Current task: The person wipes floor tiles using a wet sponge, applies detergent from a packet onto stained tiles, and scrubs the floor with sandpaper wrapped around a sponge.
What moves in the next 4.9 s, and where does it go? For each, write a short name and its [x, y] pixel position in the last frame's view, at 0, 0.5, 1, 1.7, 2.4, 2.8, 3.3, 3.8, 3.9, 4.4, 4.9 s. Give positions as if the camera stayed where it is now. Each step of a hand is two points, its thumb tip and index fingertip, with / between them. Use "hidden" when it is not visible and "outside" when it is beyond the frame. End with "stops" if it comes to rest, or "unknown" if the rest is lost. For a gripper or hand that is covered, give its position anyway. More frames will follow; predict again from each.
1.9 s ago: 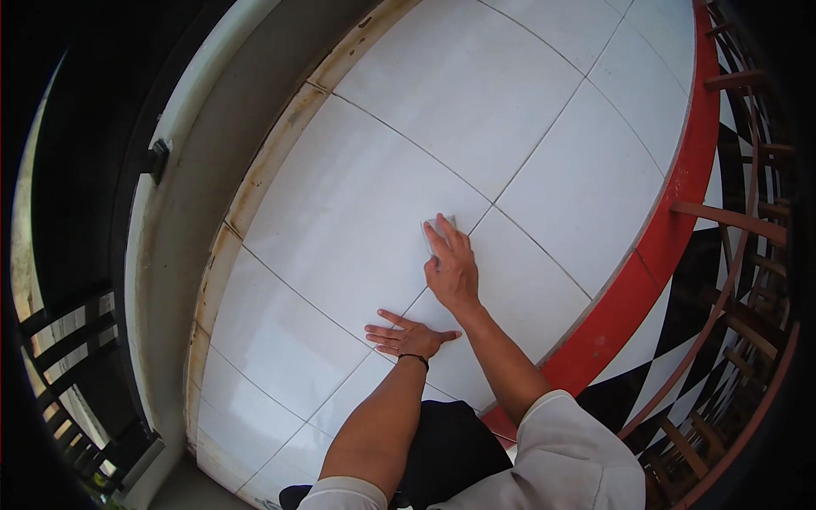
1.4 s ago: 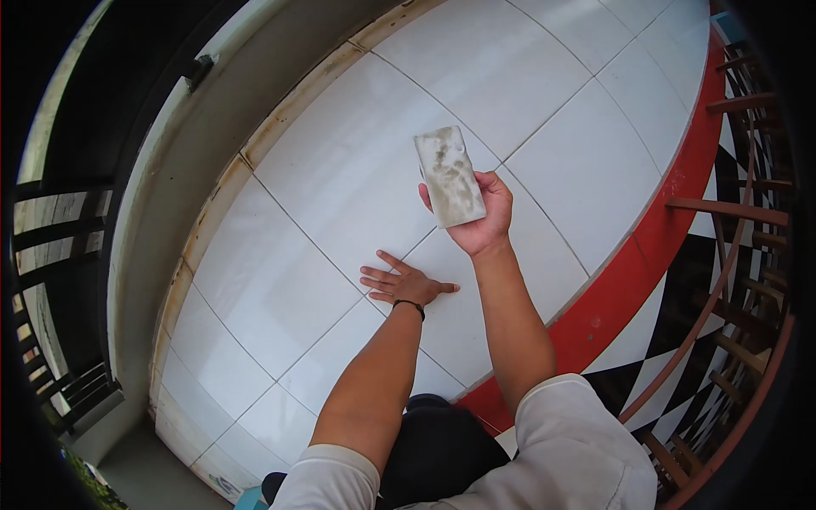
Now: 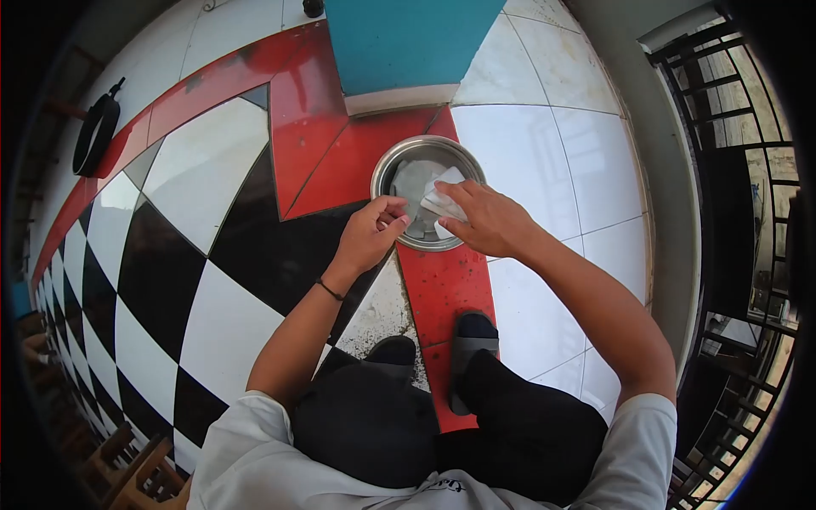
large white rectangular sponge: [444, 194] [436, 178] [418, 176] [428, 179] [428, 179] [437, 173] [440, 193] [424, 198] [420, 205] [421, 190] [407, 184]
left hand: [405, 223]/[406, 207] [375, 269]/[364, 243] [397, 263]/[380, 232] [394, 267]/[376, 235] [395, 270]/[376, 239] [391, 270]/[374, 236] [387, 272]/[368, 240] [367, 280]/[353, 221] [388, 283]/[378, 214] [405, 304]/[395, 251] [395, 284]/[375, 242]
right hand: [446, 222]/[443, 185] [411, 211]/[393, 182] [418, 172]/[411, 163] [412, 159]/[421, 185] [430, 203]/[407, 173] [427, 141]/[422, 167] [417, 165]/[426, 192] [417, 194]/[425, 209] [416, 199]/[425, 213] [414, 203]/[412, 176] [412, 202]/[421, 168]

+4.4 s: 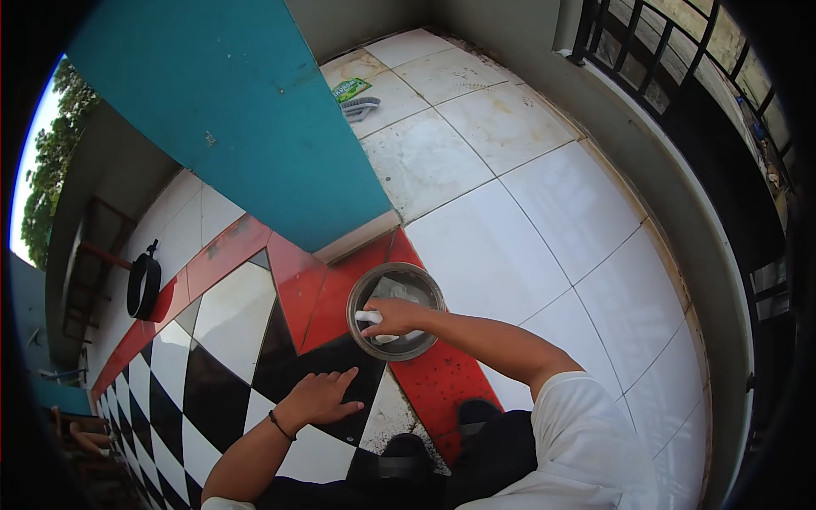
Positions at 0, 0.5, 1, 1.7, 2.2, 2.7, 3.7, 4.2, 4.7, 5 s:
large white rectangular sponge: [370, 317] [358, 316] [445, 278] [455, 294] [635, 273] hidden outside outside outside outside
round steel bowl: [395, 311] [395, 311] [396, 311] [401, 321] [443, 366] hidden outside outside outside outside
left hand: [361, 406]/[353, 368] [359, 393]/[346, 363] [363, 333]/[357, 329] [362, 334]/[358, 326] [289, 404]/[277, 367] unknown
right hand: [363, 330]/[364, 307] [361, 329]/[370, 298] [442, 295]/[451, 273] [446, 307]/[450, 292] [631, 308]/[622, 256] unknown

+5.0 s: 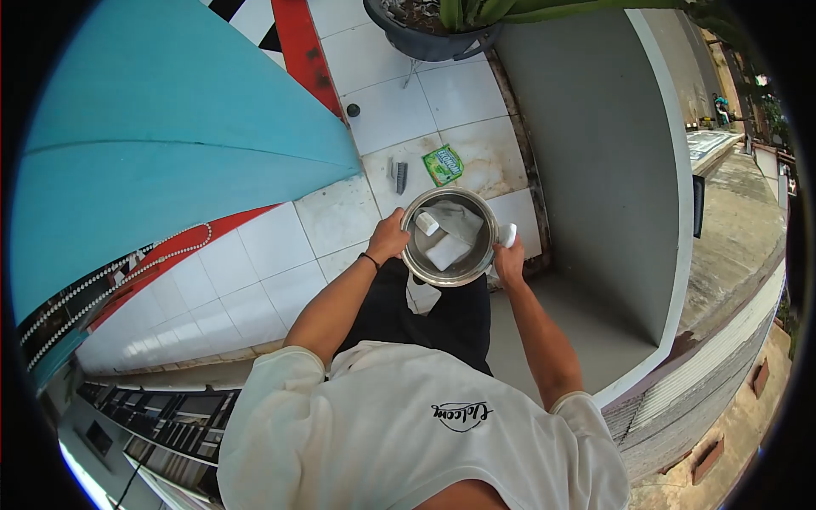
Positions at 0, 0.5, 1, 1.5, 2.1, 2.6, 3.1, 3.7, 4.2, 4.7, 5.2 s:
large white rectangular sponge: [506, 236] [452, 134] [422, 112] [392, 124] [400, 130] stops
round steel bowl: [447, 237] [414, 145] [396, 131] stops
small white sponge piece: [427, 223] [427, 223] [427, 223] [392, 130] [409, 132] [445, 152] [408, 170] [421, 179] hidden hidden hidden
green Ekonomi detergent packet: [442, 164] [442, 164] [442, 164] [442, 164] [442, 164] [437, 167] [448, 161] [457, 158] [462, 153] [462, 153] [469, 161]
left hand: [407, 232]/[405, 223] [388, 151]/[384, 147] [378, 140]/[375, 137] [385, 137]/[385, 126] [407, 137]/[403, 128] [434, 158]/[432, 149] [404, 178]/[402, 168] [414, 189]/[413, 180] [432, 182]/[433, 169] [433, 182]/[428, 166] [459, 158]/[459, 149]
right hand: [495, 245]/[502, 234] [446, 138]/[449, 131] [419, 120]/[420, 113] [395, 129]/[395, 114] [426, 135]/[428, 121] [442, 169]/[451, 159] [453, 161]/[454, 158] [467, 153]/[468, 148] [431, 148]/[431, 141] [391, 136]/[392, 142] [477, 137]/[471, 143]

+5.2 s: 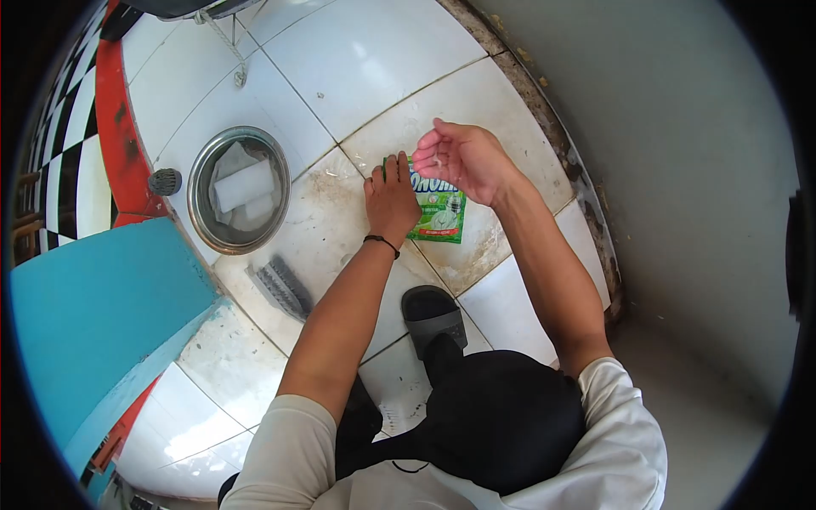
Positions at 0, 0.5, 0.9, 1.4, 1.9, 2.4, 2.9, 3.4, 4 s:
green Ekonomi detergent packet: [433, 201] [425, 218] [382, 203] [390, 193] [310, 215] [296, 264] [254, 277] [260, 298] [275, 324]
left hand: [408, 191]/[401, 168] [388, 239]/[382, 228] [344, 236]/[335, 232] [343, 213]/[333, 212] [260, 244]/[252, 240] [264, 294]/[255, 284] [285, 290]/[279, 280] [276, 308]/[266, 295] [290, 337]/[281, 320]
right hand: [435, 121]/[421, 146] [443, 228]/[453, 195] [476, 135]/[493, 106] [420, 223]/[438, 182] [525, 181]/[553, 165] [361, 177]/[363, 137] [426, 83]/[440, 96] [350, 277]/[352, 233] [265, 212]/[263, 202]

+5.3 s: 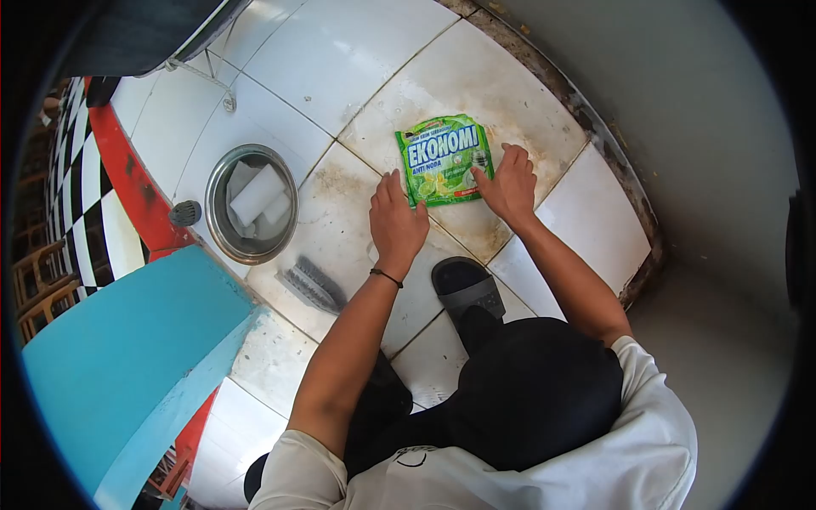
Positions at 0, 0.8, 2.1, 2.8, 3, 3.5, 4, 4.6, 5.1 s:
green Ekonomi detergent packet: [445, 161] [446, 157] [446, 159] [435, 160] [442, 161] [434, 164] [438, 165] [437, 166] [433, 182]
left hand: [424, 204]/[399, 173] [454, 231]/[428, 192] [432, 185]/[413, 154] [436, 191]/[413, 157] [436, 192]/[413, 157] [437, 197]/[412, 162] [437, 198]/[411, 162] [436, 197]/[412, 163] [396, 177]/[385, 173]
right hand: [473, 170]/[496, 146] [423, 208]/[426, 165] [414, 179]/[430, 142] [431, 172]/[439, 131] [426, 165]/[438, 126] [424, 169]/[435, 124] [429, 143]/[440, 121] [427, 150]/[441, 120] [424, 167]/[434, 132]

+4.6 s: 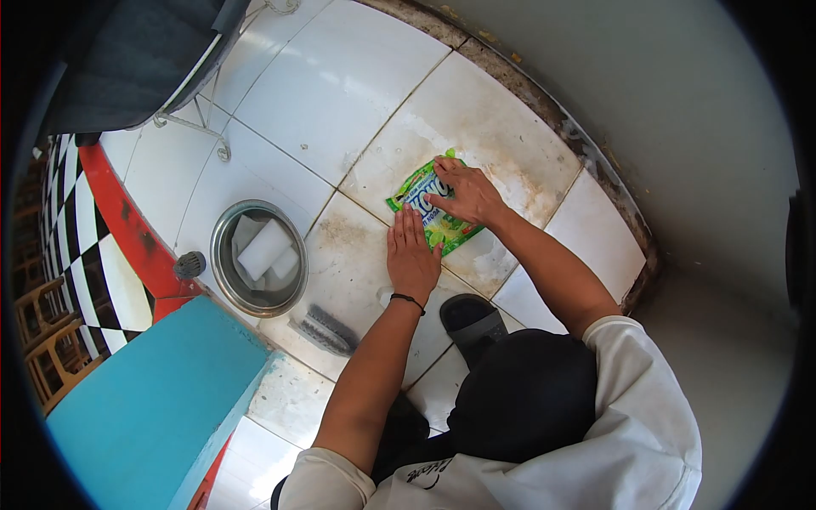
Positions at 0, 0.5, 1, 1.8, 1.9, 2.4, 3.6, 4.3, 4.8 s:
green Ekonomi detergent packet: [436, 205] [433, 220] [327, 129] hidden hidden hidden [295, 121] stops
left hand: [440, 242]/[414, 210] [399, 224]/[388, 220] [274, 148]/[254, 147] [226, 346]/[198, 334] [234, 351]/[207, 336] [236, 355]/[207, 340] [164, 437]/[135, 433] [156, 488]/[116, 468] [145, 492]/[123, 490]
right hand: [430, 198]/[440, 164] [427, 216]/[434, 178] [432, 219]/[428, 193] [467, 320]/[467, 304] [459, 326]/[465, 310] [456, 345]/[471, 336] [563, 215]/[563, 204] [638, 202]/[631, 201] [673, 298]/[669, 284]

